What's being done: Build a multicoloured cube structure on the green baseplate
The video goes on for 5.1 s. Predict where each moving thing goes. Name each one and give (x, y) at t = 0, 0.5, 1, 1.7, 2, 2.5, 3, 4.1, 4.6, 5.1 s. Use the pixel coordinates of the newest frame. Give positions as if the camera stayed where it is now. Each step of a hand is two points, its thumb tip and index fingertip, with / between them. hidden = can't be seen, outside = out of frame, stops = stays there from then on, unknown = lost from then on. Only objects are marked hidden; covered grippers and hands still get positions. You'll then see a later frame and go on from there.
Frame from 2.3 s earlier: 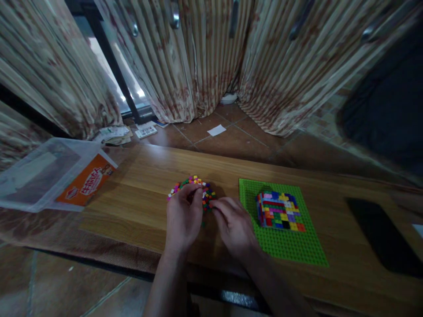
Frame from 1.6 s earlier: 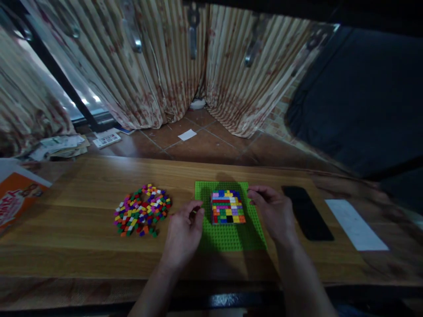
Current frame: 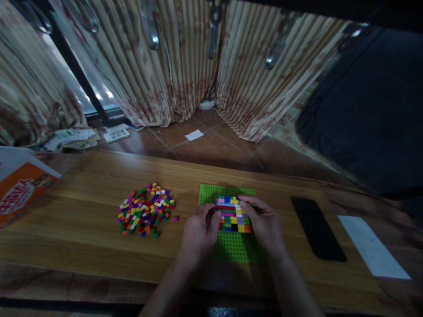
small magenta brick: (176, 218) (176, 218) (176, 218) (176, 218) (176, 218) (176, 218) (176, 218) (176, 218) (176, 218) (206, 209)
left hand: (218, 213)/(219, 209) (218, 213)/(220, 210) (218, 213)/(220, 210) (219, 213)/(220, 210) (219, 213)/(220, 211) (218, 213)/(220, 211) (219, 213)/(221, 211) (217, 213)/(216, 202) (106, 195)/(119, 189) (102, 199)/(108, 194)
right hand: (241, 202)/(239, 200) (259, 195)/(255, 197) (253, 201)/(249, 198) (242, 204)/(238, 203) (247, 202)/(247, 198) (243, 199)/(241, 195) (241, 200)/(239, 197) (262, 200)/(253, 192) (179, 228)/(171, 222) (170, 224)/(167, 230)

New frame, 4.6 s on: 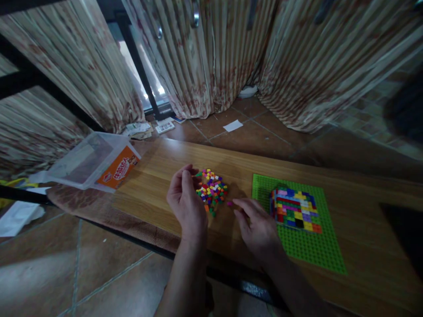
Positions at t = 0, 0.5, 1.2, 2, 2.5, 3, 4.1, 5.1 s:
small magenta brick: (229, 203) (262, 198) (324, 188) (307, 189) (309, 190) (313, 193) hidden hidden
left hand: (189, 170)/(194, 168) (185, 173)/(186, 171) (229, 179)/(226, 178) (236, 181)/(233, 179) stops
right hand: (239, 209)/(230, 203) (226, 205)/(222, 210) (332, 186)/(329, 189) (314, 190)/(308, 190) (314, 190)/(309, 189) (334, 183)/(319, 188) (216, 195)/(209, 194) (217, 198)/(213, 196)

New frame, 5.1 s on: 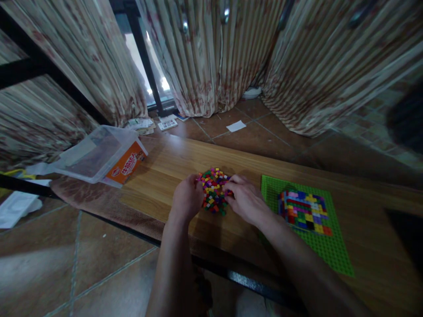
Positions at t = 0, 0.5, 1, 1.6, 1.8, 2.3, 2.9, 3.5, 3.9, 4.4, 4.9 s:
small magenta brick: hidden hidden (269, 198) (298, 201) (304, 205) (361, 201) (357, 196) (298, 204) (305, 205) (350, 197) (335, 193)
small yellow brick: hidden (231, 188) (251, 191) (284, 197) (285, 200) (267, 196) (254, 193) stops
left hand: (201, 182)/(204, 180) (228, 184)/(229, 189) (270, 198)/(265, 202) (300, 201)/(297, 207) (297, 201)/(292, 206) (240, 196)/(240, 201) (243, 190)/(240, 197) (295, 196)/(302, 202) (309, 202)/(299, 212) (305, 201)/(294, 207) (310, 206)/(282, 199)
right hand: (226, 197)/(222, 194) (234, 194)/(230, 191) (267, 203)/(257, 196) (292, 200)/(286, 200) (300, 201)/(293, 200) (360, 196)/(358, 198) (352, 197)/(344, 193) (304, 205)/(291, 200) (302, 205)/(296, 201) (345, 201)/(343, 198) (334, 194)/(327, 192)

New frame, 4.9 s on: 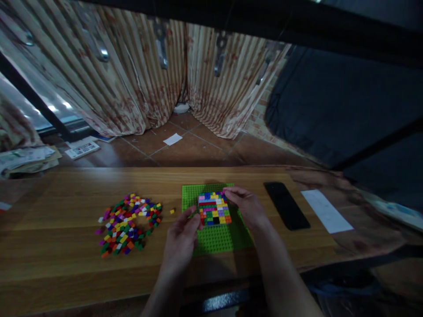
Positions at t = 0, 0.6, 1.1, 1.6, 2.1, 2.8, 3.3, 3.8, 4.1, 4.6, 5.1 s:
small magenta brick: hidden hidden hidden (185, 220) (210, 199) (231, 195) (222, 196) (222, 195) (222, 196) (221, 195) (225, 196)
left hand: (203, 212)/(197, 208) (206, 213)/(199, 209) (198, 210)/(198, 209) (164, 204)/(186, 199) (184, 208)/(190, 206) (197, 213)/(197, 210) (199, 212)/(198, 213) (199, 213)/(198, 214) (200, 214)/(199, 213) (200, 214)/(198, 214) (208, 218)/(203, 208)
right hand: (224, 192)/(224, 190) (223, 193)/(222, 192) (224, 193)/(223, 189) (192, 221)/(187, 220) (212, 204)/(209, 202) (231, 195)/(231, 195) (222, 198)/(221, 198) (223, 196)/(224, 196) (221, 194)/(225, 196) (219, 195)/(222, 191) (228, 199)/(226, 200)

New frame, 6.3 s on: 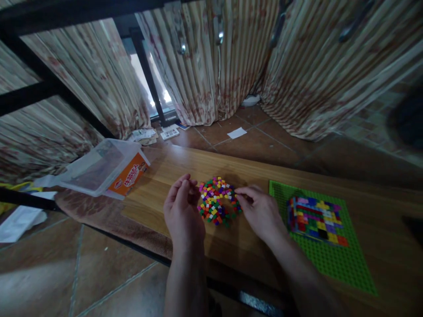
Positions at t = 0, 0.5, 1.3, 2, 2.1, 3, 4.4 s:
small pink brick: hidden hidden (273, 203) (343, 209) (342, 209) (341, 208) (337, 208)
left hand: (191, 180)/(189, 178) (193, 180)/(192, 177) (210, 180)/(205, 177) (302, 223)/(285, 204) (301, 222)/(286, 204) (304, 222)/(296, 208) (305, 224)/(296, 210)
right hand: (238, 195)/(232, 194) (230, 196)/(226, 196) (277, 204)/(272, 204) (350, 210)/(345, 210) (349, 209)/(343, 209) (347, 205)/(342, 209) (363, 205)/(356, 210)

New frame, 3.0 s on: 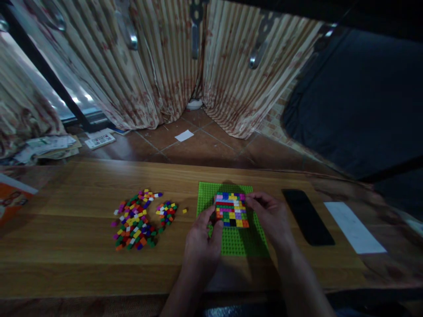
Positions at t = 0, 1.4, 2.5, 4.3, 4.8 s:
left hand: (220, 221)/(217, 207) (221, 222)/(217, 209) (175, 209)/(179, 205) (188, 255)/(193, 250) (190, 255)/(193, 253)
right hand: (245, 197)/(245, 199) (254, 194)/(254, 198) unknown

